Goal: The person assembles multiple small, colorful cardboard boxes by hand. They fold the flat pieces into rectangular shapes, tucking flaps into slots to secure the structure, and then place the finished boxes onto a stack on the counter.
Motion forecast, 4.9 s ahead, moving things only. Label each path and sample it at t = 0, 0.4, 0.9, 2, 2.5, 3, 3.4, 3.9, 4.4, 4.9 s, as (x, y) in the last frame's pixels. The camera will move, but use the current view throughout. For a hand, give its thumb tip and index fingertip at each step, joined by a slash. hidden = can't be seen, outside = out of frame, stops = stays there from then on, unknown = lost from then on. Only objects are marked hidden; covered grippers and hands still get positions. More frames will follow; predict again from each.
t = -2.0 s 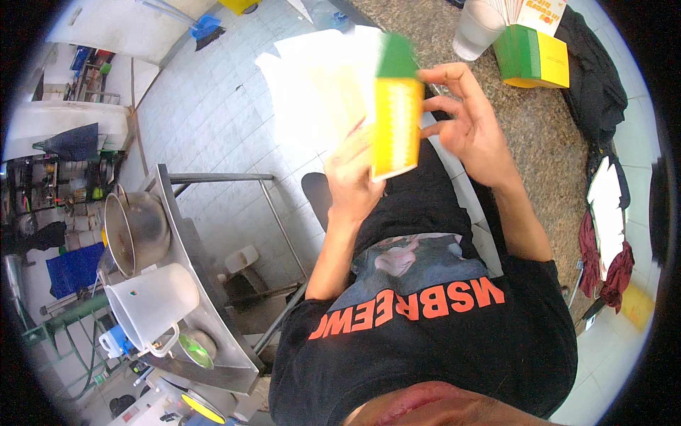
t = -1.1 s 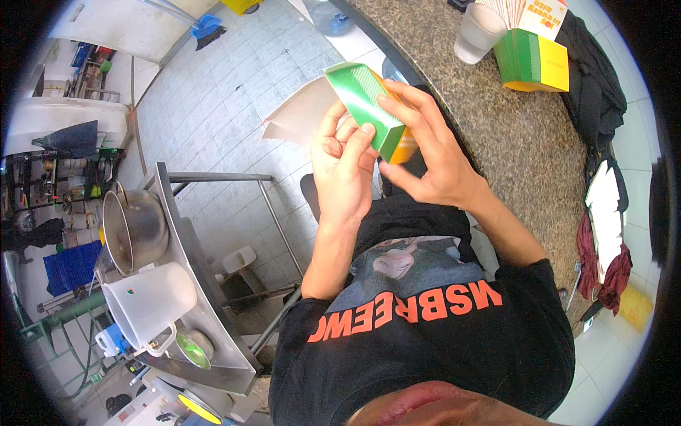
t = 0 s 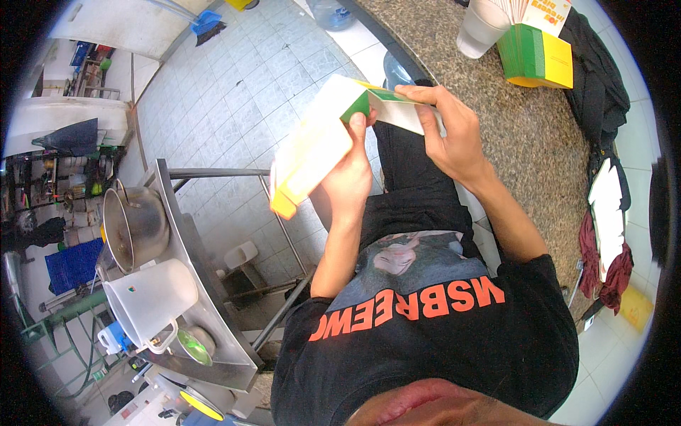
green, yellow and orange cardboard food box: (335, 128) (328, 147) (330, 155) (337, 146) (346, 185) (334, 133) (346, 182) (344, 183) (337, 181) (337, 175)
left hand: (361, 116)/(354, 101) (372, 148)/(364, 129) (327, 162)/(351, 138) (366, 122)/(359, 107) (402, 144)/(397, 132) (409, 138)/(406, 136) (363, 137)/(368, 136) (365, 141)/(373, 137) (386, 153)/(380, 142) (387, 144)/(379, 132)
right hand: (415, 107)/(407, 93) (403, 136)/(400, 118) (408, 139)/(401, 127) (410, 125)/(406, 110) (413, 130)/(412, 120) (410, 121)/(414, 122) (390, 138)/(395, 137) (395, 139)/(392, 137) (395, 138)/(394, 135) (396, 139)/(392, 129)

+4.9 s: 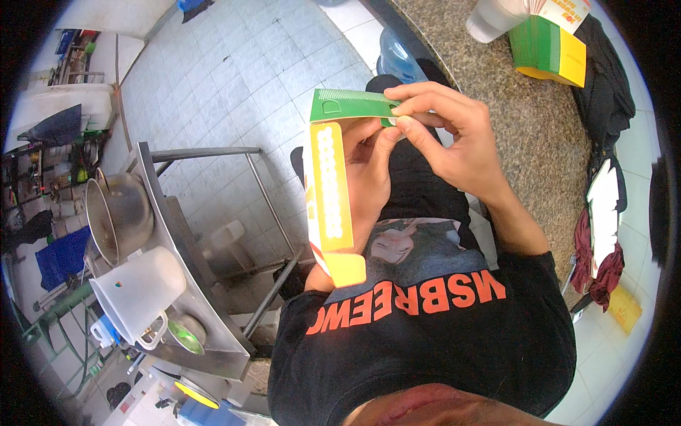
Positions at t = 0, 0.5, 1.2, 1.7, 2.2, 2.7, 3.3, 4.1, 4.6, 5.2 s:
green, yellow and orange cardboard food box: (335, 160) (335, 149) (330, 144) (339, 159) (344, 170) (329, 146) (325, 153) (327, 150) (376, 77) (340, 89)
left hand: (392, 127)/(383, 114) (402, 134)/(398, 120) (401, 131)/(397, 121) (403, 130)/(395, 122) (408, 130)/(401, 122) (405, 128)/(400, 122) (395, 114)/(392, 113) (395, 107)/(380, 92) (336, 156)/(358, 106) (365, 113)/(366, 95)
right hand: (403, 124)/(399, 112) (417, 120)/(416, 109) (410, 122)/(409, 116) (417, 125)/(410, 117) (421, 128)/(413, 117) (415, 118)/(413, 113) (411, 124)/(404, 103) (411, 110)/(410, 98) (444, 71)/(450, 65) (417, 98)/(419, 82)

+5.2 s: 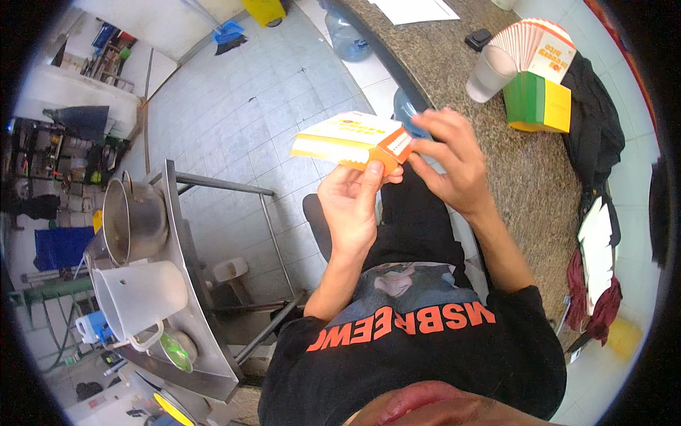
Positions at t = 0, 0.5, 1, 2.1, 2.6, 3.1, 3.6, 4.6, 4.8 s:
green, yellow and orange cardboard food box: (356, 141) (363, 180) (353, 171) (367, 180) (367, 165) (377, 141) (382, 148) (408, 128) (430, 150)
left hand: (375, 162)/(376, 147) (383, 174)/(380, 163) (381, 182)/(381, 171) (402, 181)/(390, 170) (398, 181)/(379, 167) (374, 160)/(370, 155) (385, 160)/(388, 164) (390, 156)/(391, 153) (408, 159)/(401, 154)
right hand: (418, 153)/(419, 139) (412, 172)/(412, 161) (411, 185)/(410, 175) (421, 184)/(415, 172) (414, 182)/(412, 170) (404, 176)/(407, 154) (398, 176)/(406, 141) (427, 153)/(422, 147) (421, 163)/(422, 153)

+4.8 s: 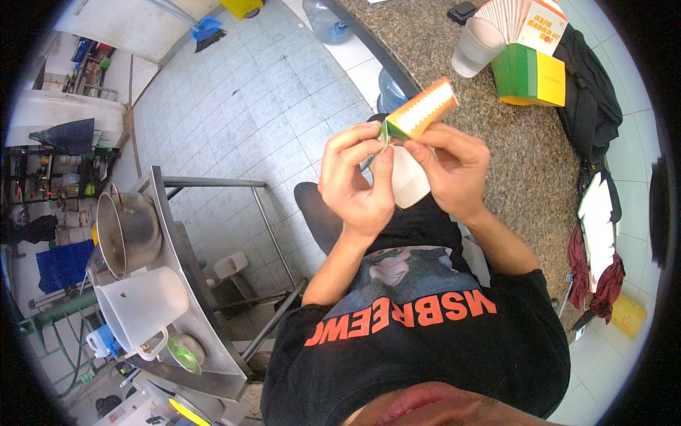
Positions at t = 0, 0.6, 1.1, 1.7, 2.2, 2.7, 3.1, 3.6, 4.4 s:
green, yellow and orange cardboard food box: (413, 133) (420, 139) (424, 136) (414, 140) (425, 136) (439, 126) (438, 124) (382, 151) (394, 202)
left hand: (389, 144)/(382, 140) (395, 151)/(387, 144) (396, 155)/(391, 149) (382, 155)/(375, 154) (390, 158)/(385, 151) (411, 169)/(398, 159) (407, 164)/(396, 156) (313, 124)/(307, 129) (358, 165)/(355, 165)
right hand: (404, 147)/(405, 137) (403, 157)/(407, 146) (404, 160)/(405, 149) (391, 163)/(394, 151) (401, 161)/(401, 146) (411, 154)/(414, 125) (408, 153)/(410, 133) (403, 250)/(401, 183) (406, 154)/(402, 162)

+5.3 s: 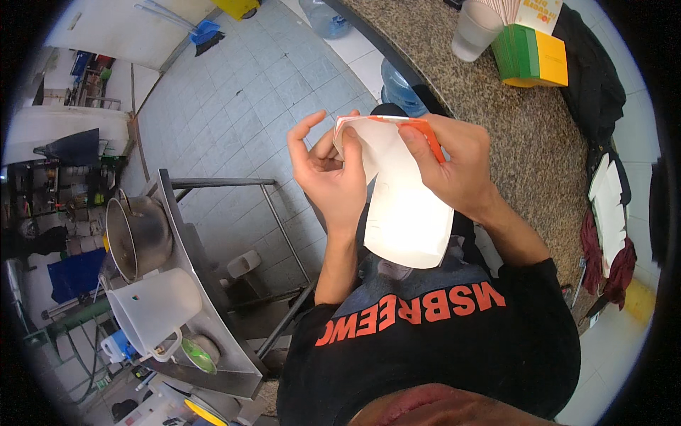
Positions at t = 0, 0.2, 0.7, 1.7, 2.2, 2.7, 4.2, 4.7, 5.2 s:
green, yellow and orange cardboard food box: (399, 186) (398, 182) (395, 220) (557, 85) (524, 27) (507, 35) (541, 38) stops
green, yellow and orange cardboard food box: hidden hidden hidden hidden hidden hidden (597, 182) hidden (477, 150)
left hand: (348, 129)/(327, 115) (342, 135)/(337, 113) (367, 199)/(370, 192) (553, 38)/(559, 57) outside outside (449, 215)/(457, 204) (437, 211)/(446, 197) (453, 147)/(457, 118)
right hand: (402, 133)/(406, 131) (403, 130)/(404, 123) (399, 188)/(400, 181) (590, 121)/(550, 88) (522, 40)/(534, 28) (504, 31)/(518, 25) (599, 184)/(600, 184) unknown

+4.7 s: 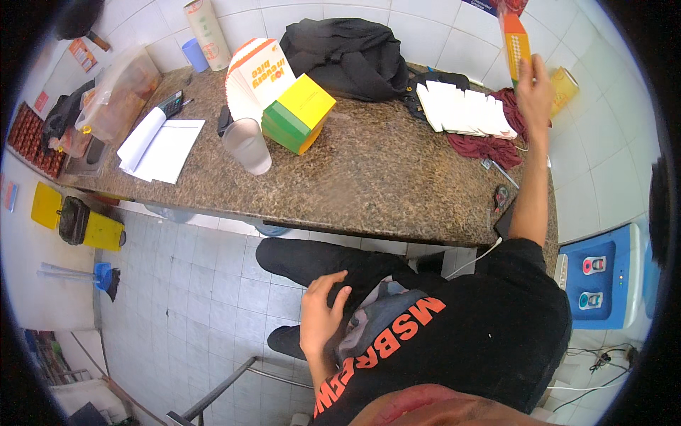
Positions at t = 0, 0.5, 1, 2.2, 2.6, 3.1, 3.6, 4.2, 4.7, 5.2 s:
green, yellow and orange cardboard food box: (516, 45) (304, 252) (234, 287) (219, 304) (224, 302) (224, 290) (251, 320) (235, 313) (214, 293) (226, 307)
left hand: (347, 288)/(342, 273) (293, 264)/(279, 242) (261, 307)/(234, 272) (267, 294)/(254, 292) (268, 292)/(255, 290) (241, 294)/(228, 283) (302, 265)/(256, 283) (243, 304)/(228, 299) (280, 280)/(239, 283) (266, 292)/(263, 293)
right hand: (509, 62)/(511, 58) (308, 177)/(306, 154) (280, 277)/(257, 269) (274, 287)/(260, 283) (274, 286)/(260, 288) (266, 279)/(252, 280) (266, 274)/(258, 272) (271, 295)/(259, 291) (263, 273)/(255, 267) (265, 279)/(261, 276)

